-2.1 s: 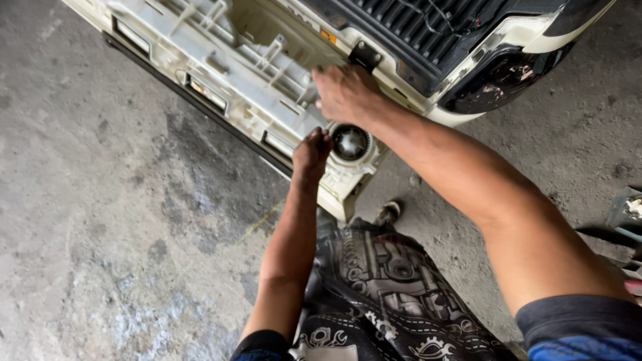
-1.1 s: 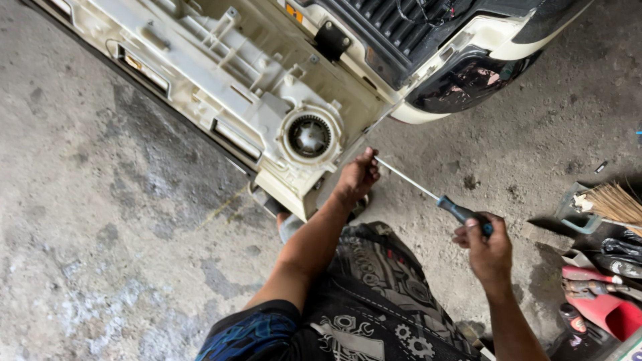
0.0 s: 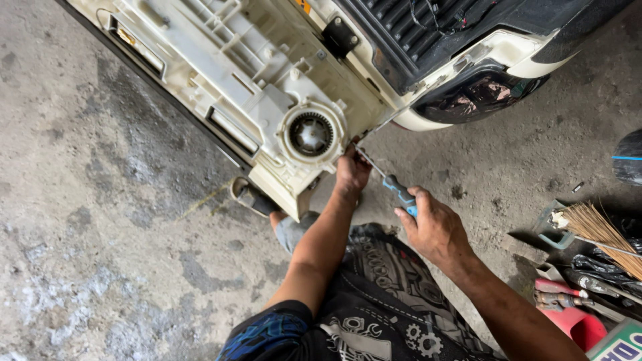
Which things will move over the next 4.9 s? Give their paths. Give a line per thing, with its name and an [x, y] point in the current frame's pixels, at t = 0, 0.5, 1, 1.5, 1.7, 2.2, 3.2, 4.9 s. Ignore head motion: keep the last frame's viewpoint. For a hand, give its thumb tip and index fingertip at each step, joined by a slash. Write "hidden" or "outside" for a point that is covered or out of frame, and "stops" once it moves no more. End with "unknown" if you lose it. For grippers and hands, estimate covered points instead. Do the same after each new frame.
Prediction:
long screwdriver with blue and black handle: [386, 179] [358, 135] [347, 134] [348, 113] [353, 111] [368, 104] [364, 106] hidden
left hand: [353, 145]/[357, 138] [343, 169]/[349, 165] [233, 173]/[238, 166] [197, 152]/[206, 144] [188, 149]/[195, 145] [157, 158]/[168, 157] [157, 162]/[167, 161] [81, 63]/[92, 59]
right hand: [400, 212]/[413, 191] [364, 139]/[374, 118] [346, 117]/[359, 92] [358, 99]/[367, 72] [358, 94]/[372, 67] [378, 91]/[402, 71] [370, 78]/[390, 76] unknown

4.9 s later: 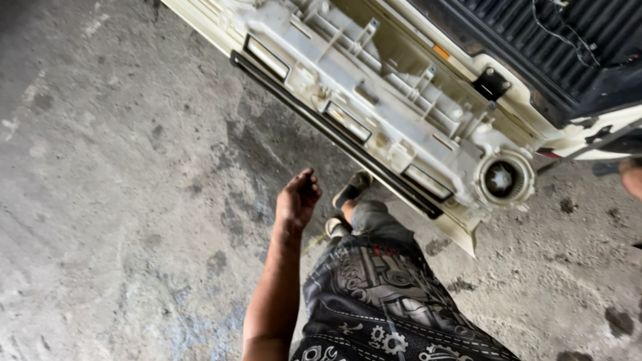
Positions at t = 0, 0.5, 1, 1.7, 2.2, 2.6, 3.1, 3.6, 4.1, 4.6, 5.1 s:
long screwdriver with blue and black handle: hidden hidden [535, 158] [421, 139] [425, 146] [419, 139] [407, 89] [413, 65] [421, 78] [439, 87] [453, 122]
left hand: [302, 176]/[309, 171] [319, 111]/[327, 110] [378, 97]/[384, 102] [382, 101]/[381, 109] [388, 111]/[389, 116] [388, 106]/[393, 112] [388, 112]/[395, 119] [388, 113]/[394, 119] [361, 95]/[365, 104] [355, 86]/[361, 94] [357, 83]/[361, 93]

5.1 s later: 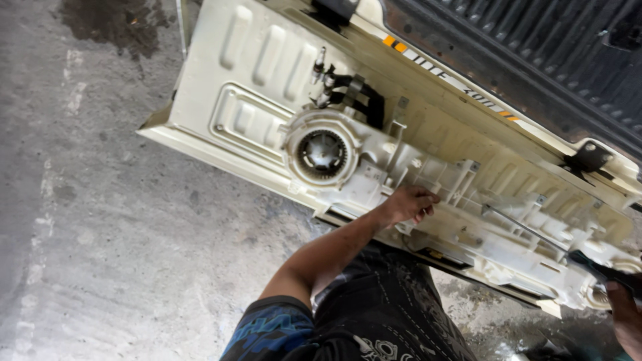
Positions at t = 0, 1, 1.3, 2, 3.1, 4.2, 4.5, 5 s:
long screwdriver with blue and black handle: [570, 254] [533, 240] [519, 256] [516, 257] [523, 238] [537, 264] [540, 266] [522, 248]
left hand: [432, 199]/[436, 203] [375, 172]/[382, 165] [353, 167]/[360, 162] [364, 208]/[372, 203] [365, 203]/[371, 199] [390, 198]/[396, 200] [388, 199]/[391, 203] [377, 193]/[379, 198]
right hand: [615, 276]/[621, 270] [574, 257]/[587, 254] [541, 265]/[561, 258] [529, 259]/[553, 249] [535, 239]/[544, 245] [557, 301]/[565, 295] [557, 274]/[556, 285] [522, 260]/[527, 271]

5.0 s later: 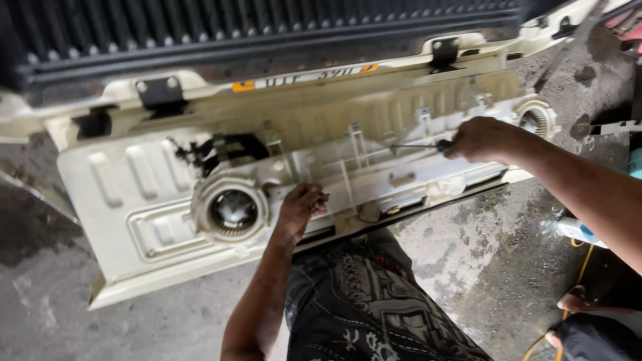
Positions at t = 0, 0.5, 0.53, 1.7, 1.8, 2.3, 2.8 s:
long screwdriver with blue and black handle: [439, 146] hidden hidden hidden hidden [417, 203] [490, 220]
left hand: [315, 187]/[320, 189] [340, 182]/[341, 177] [342, 180]/[344, 175] [368, 176]/[371, 173] [362, 181]/[365, 176] [313, 187]/[322, 187] [317, 155]/[327, 155]
right hand: [444, 156]/[457, 160] [434, 174]/[435, 158] [436, 176]/[437, 158] [437, 207]/[434, 189] [432, 203]/[431, 188] [411, 217]/[418, 200] [467, 252]/[472, 212]

